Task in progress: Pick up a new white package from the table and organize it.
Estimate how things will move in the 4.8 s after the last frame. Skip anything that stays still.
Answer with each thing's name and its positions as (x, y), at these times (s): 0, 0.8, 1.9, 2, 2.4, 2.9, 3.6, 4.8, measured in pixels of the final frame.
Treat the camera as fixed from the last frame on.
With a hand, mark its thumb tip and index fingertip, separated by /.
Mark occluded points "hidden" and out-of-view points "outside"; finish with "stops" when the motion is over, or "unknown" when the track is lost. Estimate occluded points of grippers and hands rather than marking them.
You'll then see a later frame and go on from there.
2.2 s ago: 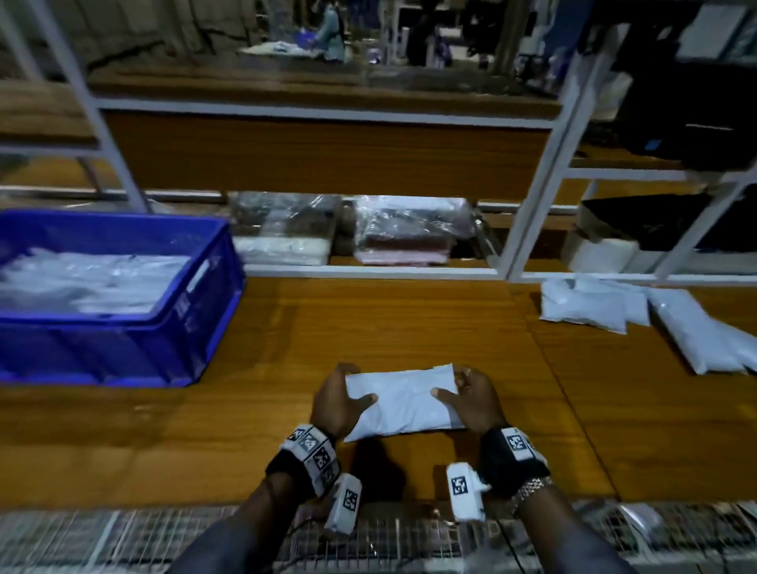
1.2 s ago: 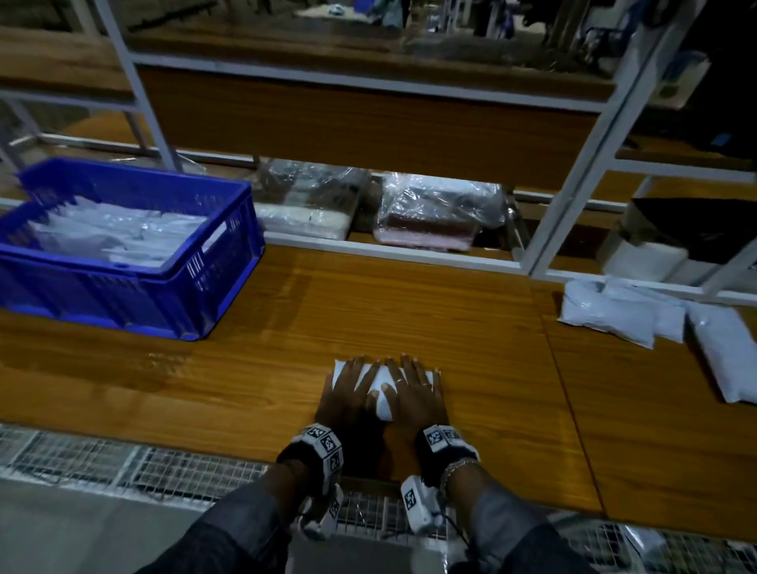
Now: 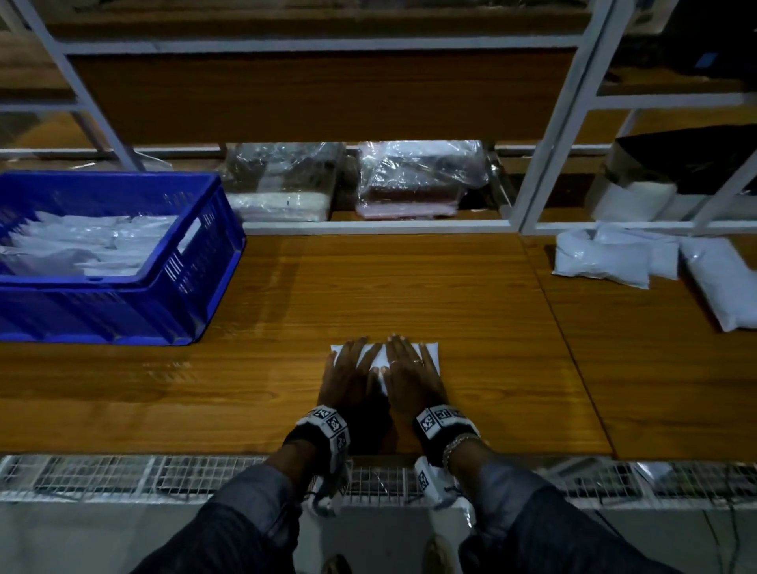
left hand: (375, 380)/(374, 356) (361, 364)/(356, 331) (356, 354)/(336, 329) (367, 358)/(359, 332) (368, 375)/(366, 349) (365, 356)/(349, 344) (373, 380)/(367, 366) (372, 375)/(370, 347)
right hand: (384, 372)/(391, 358) (397, 368)/(417, 335) (408, 346)/(408, 319) (386, 355)/(379, 327) (372, 365)/(371, 342) (389, 358)/(414, 329) (377, 376)/(378, 355) (376, 374)/(382, 349)

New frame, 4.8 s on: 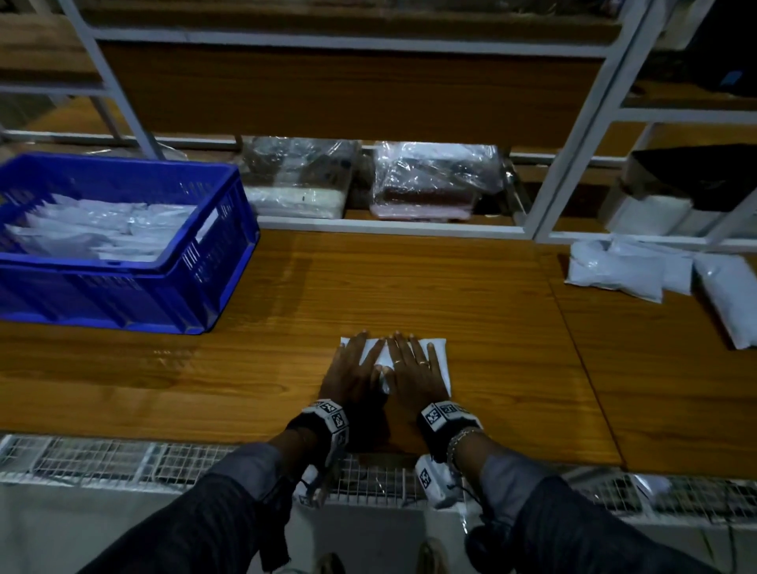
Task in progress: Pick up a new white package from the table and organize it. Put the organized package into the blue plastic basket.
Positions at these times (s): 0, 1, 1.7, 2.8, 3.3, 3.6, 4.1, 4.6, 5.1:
white plastic package: (390, 365) (392, 369) (394, 377) (186, 282) outside outside (39, 225) (61, 246) (37, 237)
left hand: (382, 374)/(382, 346) (382, 376)/(387, 351) (383, 412)/(366, 357) (134, 296)/(123, 284) outside outside (14, 234)/(45, 211) (47, 253)/(53, 233) (43, 216)/(38, 210)
right hand: (386, 373)/(392, 349) (394, 377)/(394, 344) (412, 395)/(403, 350) (231, 290)/(227, 280) (23, 181)/(36, 161) (34, 200)/(43, 187) (60, 230)/(71, 215) (86, 261)/(92, 236) (69, 256)/(83, 219)

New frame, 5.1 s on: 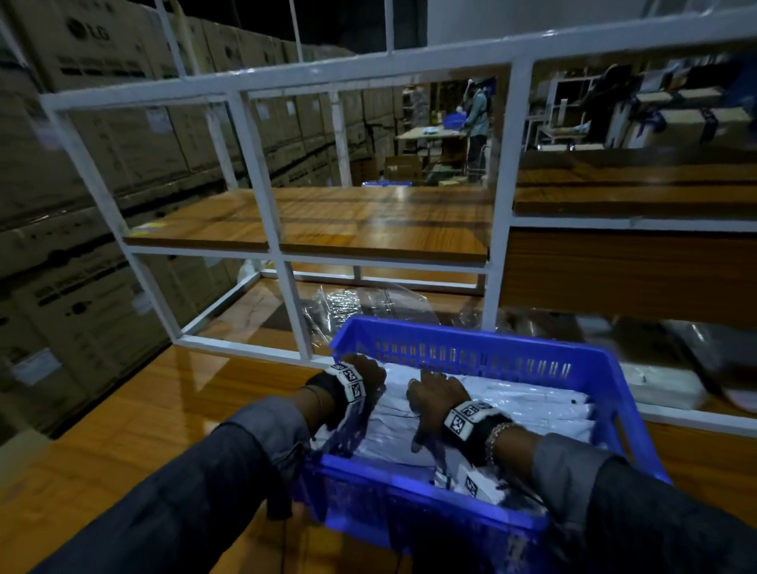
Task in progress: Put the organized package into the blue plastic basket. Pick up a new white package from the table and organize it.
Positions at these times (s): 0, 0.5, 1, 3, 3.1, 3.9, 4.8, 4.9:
white plastic package: (390, 426) (411, 442) hidden hidden hidden hidden hidden hidden
left hand: (381, 392)/(370, 382) (439, 364)/(418, 365) outside outside unknown
right hand: (413, 450)/(416, 397) (463, 375)/(474, 363) outside outside unknown

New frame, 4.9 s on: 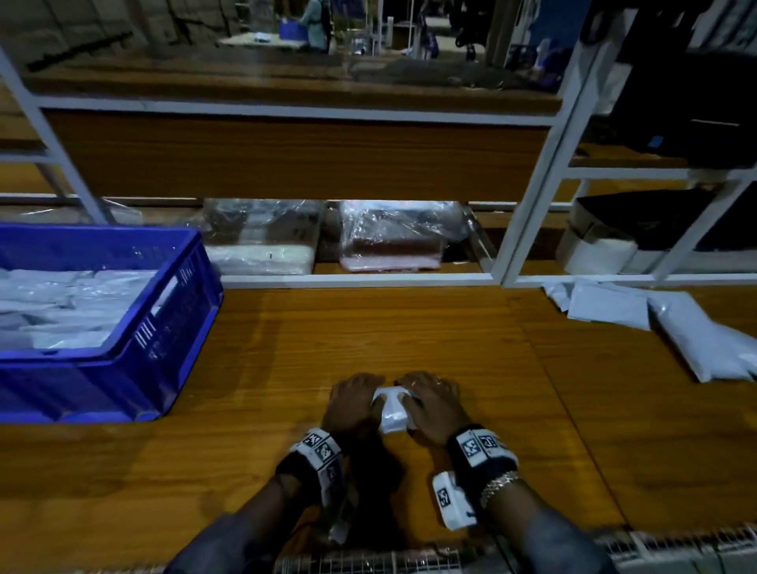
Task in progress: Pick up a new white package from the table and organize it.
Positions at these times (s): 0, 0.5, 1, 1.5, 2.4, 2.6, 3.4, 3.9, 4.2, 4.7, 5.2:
white plastic package: (393, 408) (408, 408) (414, 419) (398, 423) (381, 425) (377, 427) (374, 442) (376, 435) (371, 435) (374, 414) (376, 408)
left hand: (384, 393)/(384, 375) (383, 396)/(378, 396) (373, 403)/(352, 377) (383, 399)/(369, 381) (376, 413)/(366, 392) (375, 414)/(369, 393) (348, 458)/(354, 398) (343, 403)/(333, 376) (356, 411)/(347, 384) (361, 426)/(357, 412) (363, 391)/(354, 368)
right hand: (401, 391)/(397, 380) (404, 404)/(399, 380) (418, 401)/(438, 377) (387, 402)/(395, 380) (389, 402)/(416, 379) (387, 410)/(393, 378) (398, 458)/(395, 400) (414, 404)/(413, 377) (384, 414)/(380, 383) (376, 408)/(381, 375) (380, 391)/(396, 366)

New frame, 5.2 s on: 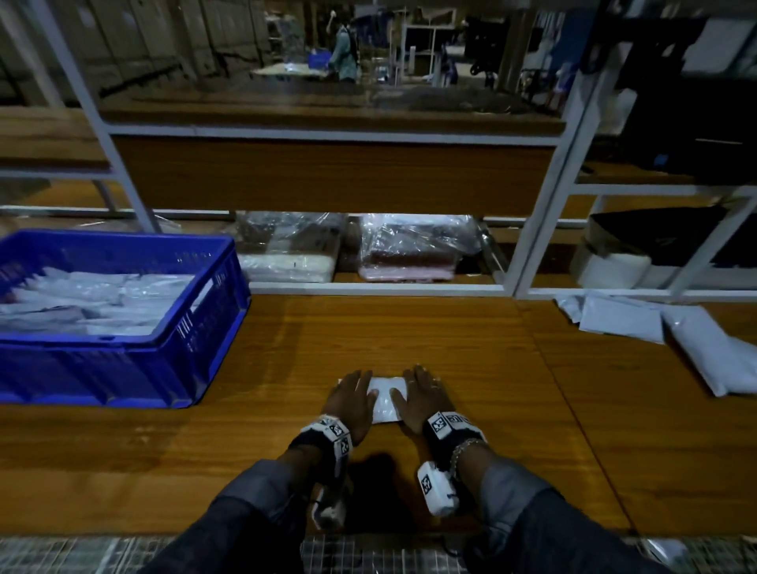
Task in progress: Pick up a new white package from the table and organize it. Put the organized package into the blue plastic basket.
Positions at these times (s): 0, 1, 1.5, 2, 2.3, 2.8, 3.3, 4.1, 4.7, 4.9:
white plastic package: (387, 399) (385, 396) (388, 401) (388, 403) (391, 402) (388, 419) (283, 397) outside outside outside
left hand: (376, 389)/(368, 367) (384, 393)/(378, 373) (376, 394)/(366, 366) (381, 402)/(376, 377) (381, 399)/(376, 373) (371, 441)/(365, 395) (259, 401)/(242, 395) outside outside outside
right hand: (392, 389)/(408, 368) (390, 390)/(389, 367) (396, 390)/(417, 366) (394, 398)/(392, 373) (394, 397)/(386, 368) (405, 425)/(393, 388) (316, 400)/(313, 382) outside (6, 266)/(25, 246) (32, 280)/(44, 264)

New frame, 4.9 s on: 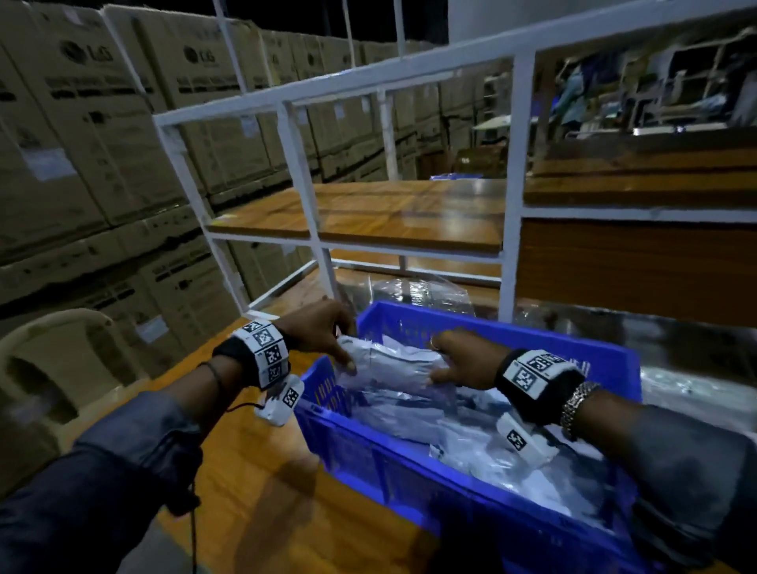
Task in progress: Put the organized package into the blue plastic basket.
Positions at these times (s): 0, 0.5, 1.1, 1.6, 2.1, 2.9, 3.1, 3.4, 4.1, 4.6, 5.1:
white plastic package: (392, 367) (363, 390) (380, 397) (398, 404) (393, 410) (388, 407) (405, 422) (405, 422) hidden hidden hidden
left hand: (356, 367)/(351, 349) (343, 397)/(352, 370) (360, 412)/(389, 385) (388, 398)/(385, 393) (390, 390)/(385, 395) (387, 395)/(379, 363) (410, 381)/(397, 362) (457, 340)/(438, 347) outside unknown
right hand: (427, 378)/(441, 363) (411, 412)/(423, 383) (417, 427)/(427, 401) (426, 416)/(432, 409) (418, 446)/(424, 383) (414, 437)/(427, 391) (423, 396)/(435, 375) (458, 352)/(470, 348) outside unknown

